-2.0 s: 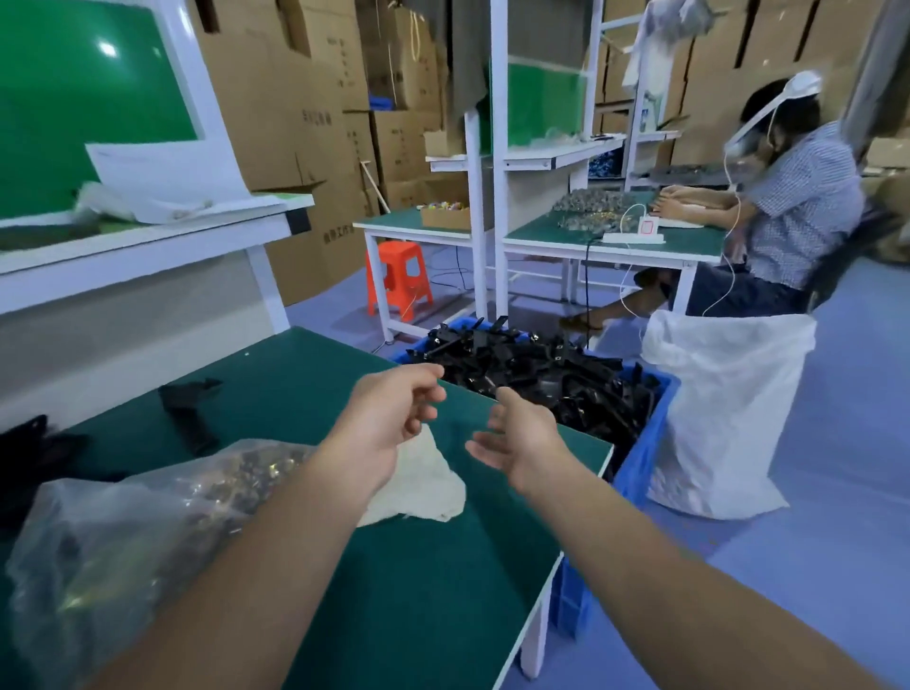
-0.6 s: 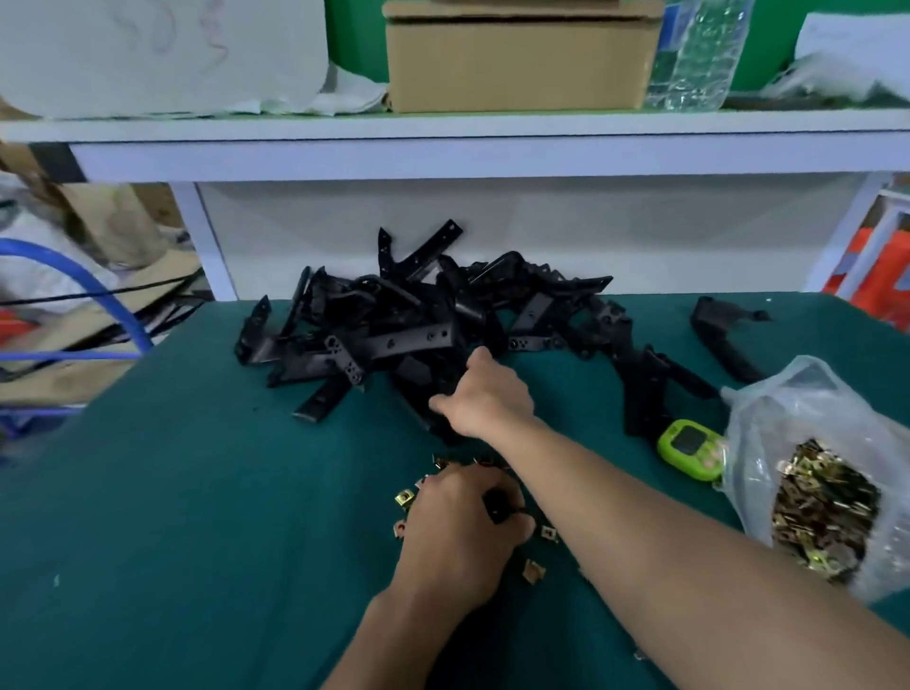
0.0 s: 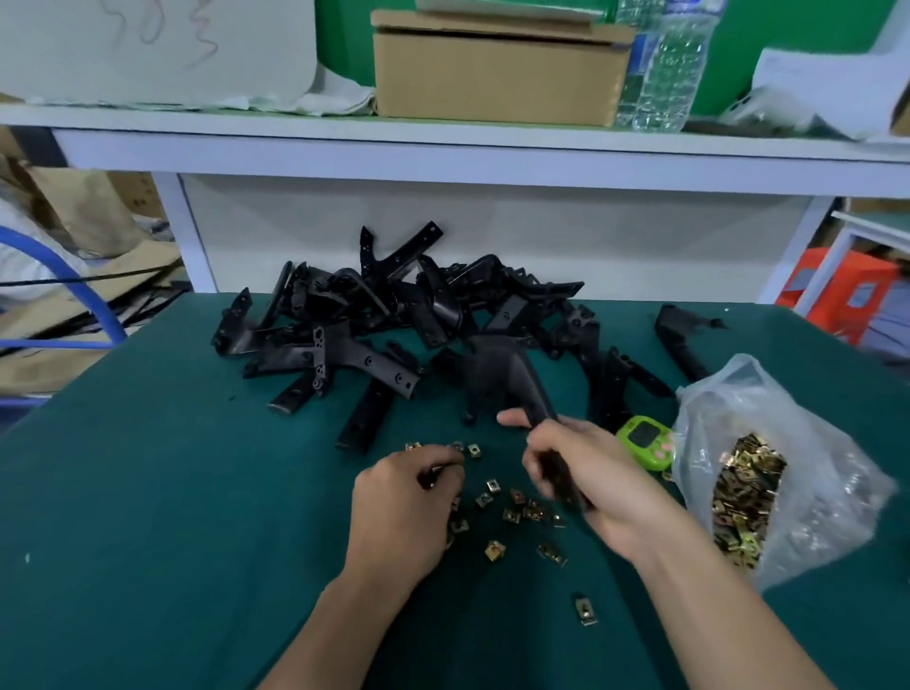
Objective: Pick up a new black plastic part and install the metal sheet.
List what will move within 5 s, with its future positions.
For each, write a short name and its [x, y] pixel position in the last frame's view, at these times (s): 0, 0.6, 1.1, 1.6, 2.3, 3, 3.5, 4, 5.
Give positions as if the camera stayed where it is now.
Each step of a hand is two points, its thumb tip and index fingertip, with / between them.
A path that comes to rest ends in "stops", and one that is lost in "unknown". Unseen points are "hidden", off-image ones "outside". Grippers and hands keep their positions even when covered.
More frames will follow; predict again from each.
black plastic bracket: [518, 387] [519, 468] [521, 474] [523, 476] [521, 473] [517, 488] [520, 484] [516, 469] [525, 463]
brass metal clip: hidden hidden [454, 454] [468, 459] [482, 455] [482, 503] [488, 497] [491, 481] [496, 450]
left hand: [457, 467]/[471, 457] [478, 460]/[495, 465] [448, 458]/[457, 428] [460, 440]/[478, 472] [478, 467]/[488, 445] [472, 525]/[479, 516] [492, 494]/[488, 508] [480, 461]/[485, 472] [493, 458]/[488, 507]
right hand: [525, 443]/[497, 430] [536, 499]/[531, 456] [529, 496]/[531, 476] [524, 498]/[531, 470] [537, 493]/[542, 478] [567, 512]/[540, 488] [560, 508]/[535, 478] [551, 494]/[533, 457] [545, 484]/[542, 465]

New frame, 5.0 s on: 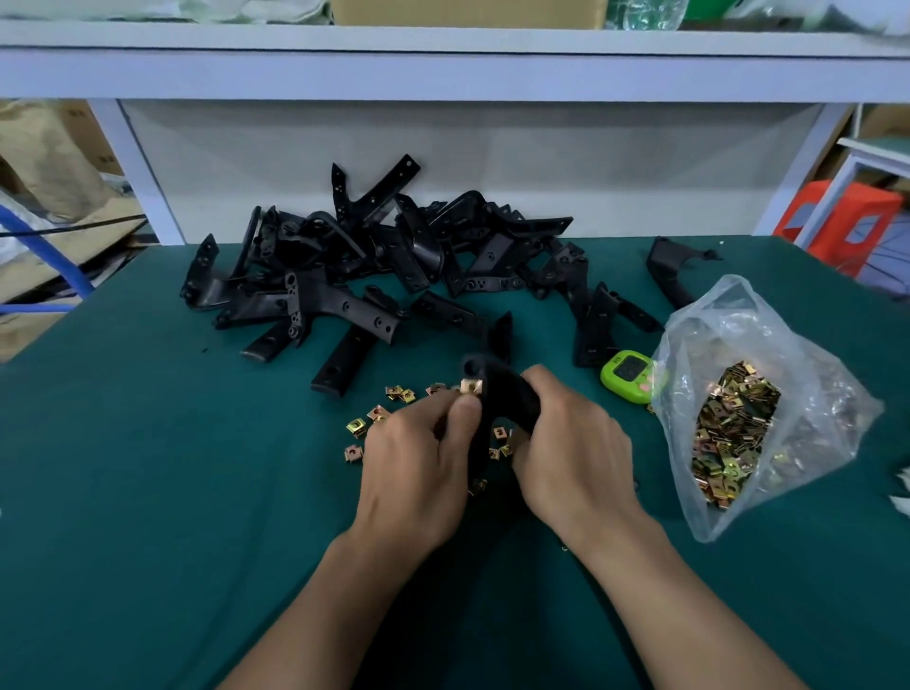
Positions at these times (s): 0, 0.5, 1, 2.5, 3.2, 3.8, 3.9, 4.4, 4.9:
black plastic bracket: [503, 398] [527, 389] [523, 393] [518, 397] [523, 395] [523, 398] [522, 398] [507, 403] [505, 390]
brass metal clip: [471, 386] [506, 362] [497, 367] [487, 389] [493, 386] [493, 400] [491, 399] [476, 400] [478, 369]
brass metal clip: hidden hidden hidden [478, 426] [478, 424] [490, 443] [490, 443] [485, 449] [473, 416]
left hand: [468, 394]/[463, 442] [492, 447]/[495, 441] [458, 404]/[459, 403] [467, 442]/[491, 425] [467, 424]/[479, 422] [486, 443]/[496, 435] [485, 447]/[496, 436] [489, 458]/[485, 402] [494, 424]/[493, 433]
right hand: [524, 419]/[520, 399] [541, 414]/[547, 375] [538, 420]/[536, 390] [539, 420]/[529, 381] [542, 415]/[533, 380] [547, 424]/[532, 391] [549, 423]/[527, 384] [546, 419]/[519, 366] [526, 416]/[526, 381]

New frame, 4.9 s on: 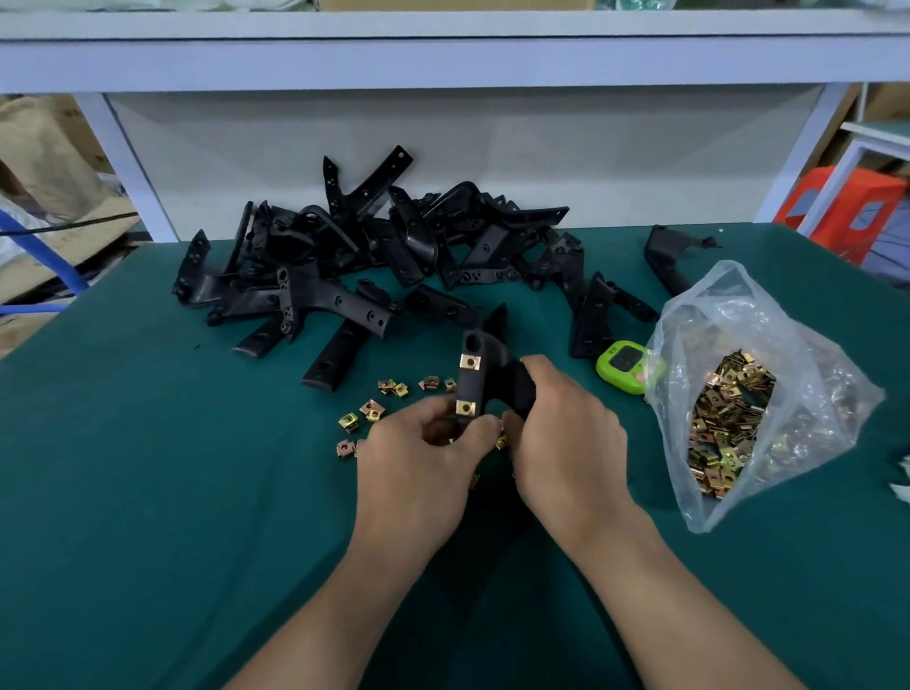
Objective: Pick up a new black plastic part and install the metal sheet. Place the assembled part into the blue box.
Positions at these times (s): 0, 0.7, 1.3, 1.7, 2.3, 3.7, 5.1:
black plastic bracket: [498, 381] [478, 396] [481, 388] [483, 395] [490, 388] outside hidden
brass metal clip: [465, 408] [443, 413] [444, 411] [448, 410] [446, 412] hidden hidden
left hand: [486, 416]/[485, 425] [465, 408]/[441, 458] [467, 399]/[451, 352] [473, 394]/[469, 368] [474, 398]/[465, 372] outside [450, 415]/[441, 371]
right hand: [519, 408]/[519, 373] [479, 426]/[490, 398] [486, 423]/[495, 402] [488, 428]/[496, 409] [499, 429]/[510, 417] outside [483, 332]/[495, 294]

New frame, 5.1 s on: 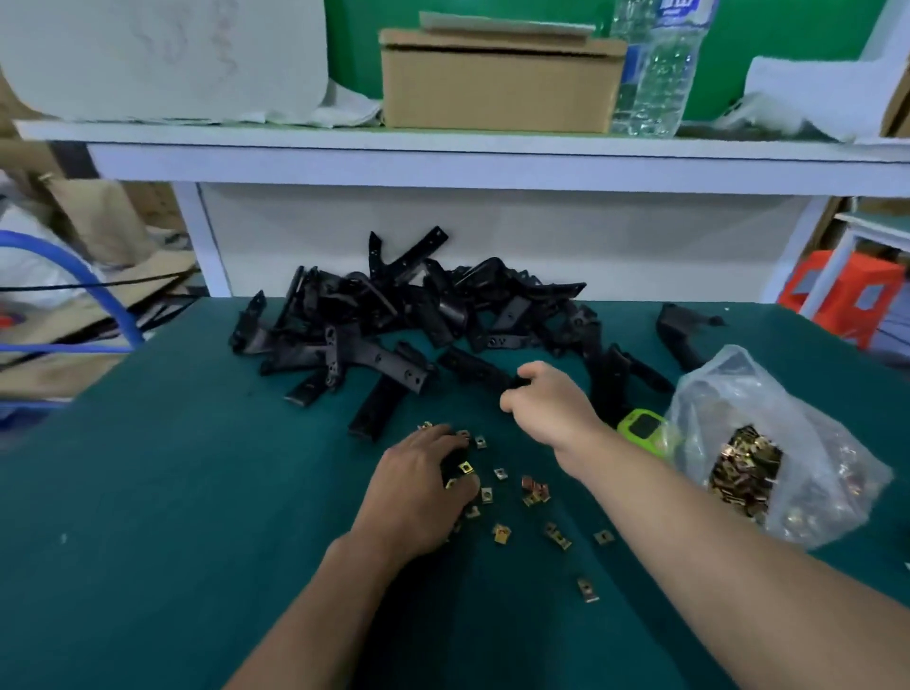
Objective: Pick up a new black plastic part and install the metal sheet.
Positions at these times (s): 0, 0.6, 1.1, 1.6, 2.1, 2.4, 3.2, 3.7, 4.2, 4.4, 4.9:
black plastic bracket: [491, 376] [526, 384] [556, 441] [562, 430] [559, 429] [554, 431] [544, 442] [534, 450] [565, 438] [575, 442] [576, 445]
brass metal clip: hidden hidden [484, 443] [494, 442] [496, 433] [496, 434] [484, 456] [489, 478] [519, 441] [534, 432] [532, 434]
left hand: [476, 471]/[468, 430] [459, 472]/[445, 473] [487, 449]/[486, 443] [486, 444]/[494, 413] [489, 433]/[494, 428] [494, 437]/[487, 427] [491, 463]/[487, 435] [496, 494]/[485, 434] [482, 450]/[482, 438] [484, 481]/[487, 451] [476, 465]/[473, 469]
right hand: [508, 396]/[518, 362] [519, 394]/[514, 417] [522, 418]/[521, 443] [537, 404]/[552, 441] [522, 423]/[544, 447] [518, 423]/[534, 444] [507, 429]/[513, 446] [507, 444]/[538, 467] [530, 419]/[544, 440] [537, 422]/[559, 452] [534, 423]/[550, 447]

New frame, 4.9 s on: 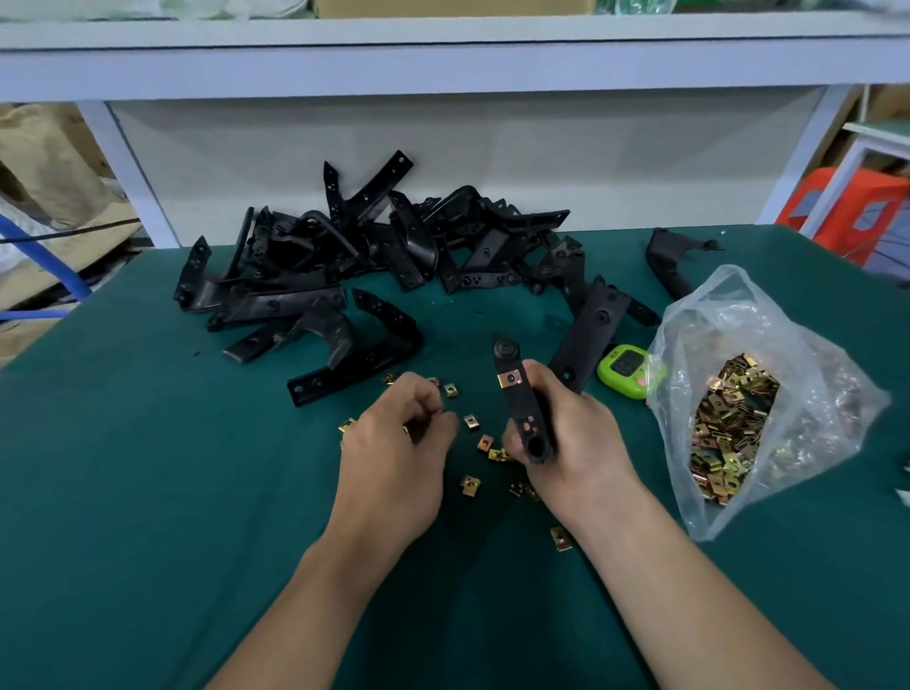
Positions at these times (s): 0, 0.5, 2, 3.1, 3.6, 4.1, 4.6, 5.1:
black plastic bracket: [555, 390] [544, 393] [543, 389] [545, 385] [540, 387] stops
brass metal clip: [509, 378] [497, 391] [492, 388] [484, 379] [478, 386] [470, 391] [476, 380] [469, 377]
brass metal clip: hidden [473, 422] [505, 444] [492, 427] [491, 431] [497, 432] [487, 429] [478, 426]
left hand: [447, 416]/[442, 421] [473, 428]/[480, 420] [500, 428]/[507, 463] [515, 437]/[516, 461] [501, 450]/[510, 477] [513, 429]/[472, 476] [504, 422]/[492, 453] [505, 416]/[483, 473]
right hand: [512, 367]/[528, 392] [504, 370]/[509, 393] [507, 367]/[523, 399] [533, 351]/[544, 411] [529, 355]/[533, 407] [508, 366]/[531, 415] [517, 365]/[537, 414] [513, 357]/[513, 417]

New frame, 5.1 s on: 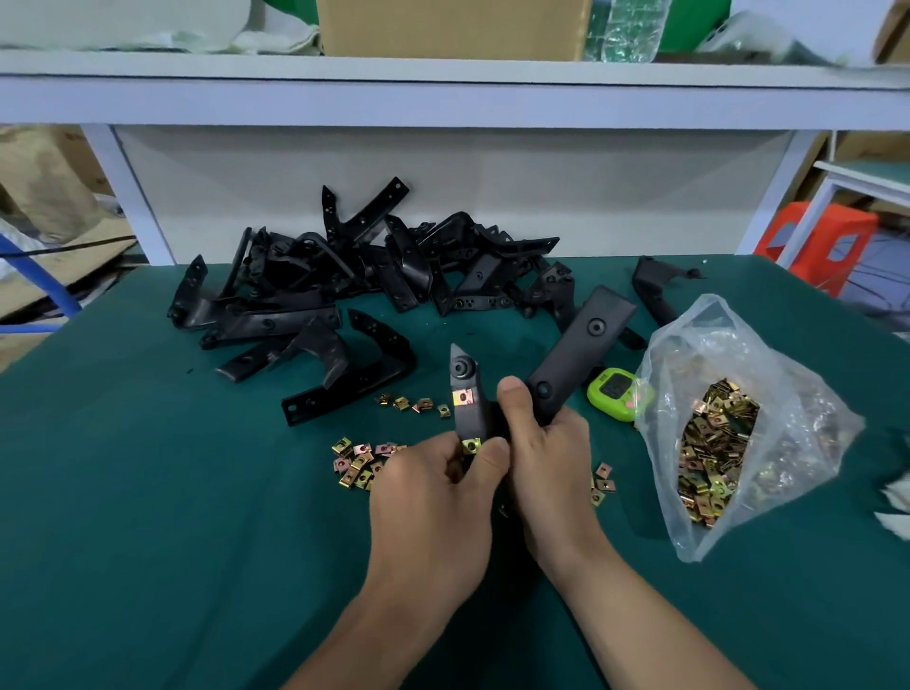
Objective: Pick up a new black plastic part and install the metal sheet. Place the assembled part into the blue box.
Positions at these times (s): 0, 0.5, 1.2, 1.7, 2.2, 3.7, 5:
black plastic bracket: [526, 404] [565, 401] outside outside hidden hidden hidden
black plastic bracket: [623, 336] [623, 336] hidden hidden hidden [475, 347] [526, 394]
left hand: [497, 435]/[475, 493] [506, 391]/[503, 341] outside outside outside [421, 396]/[432, 395] [434, 408]/[436, 400]
right hand: [505, 378]/[505, 437] [534, 415]/[508, 409] outside outside outside [518, 376]/[487, 338] [528, 426]/[558, 398]

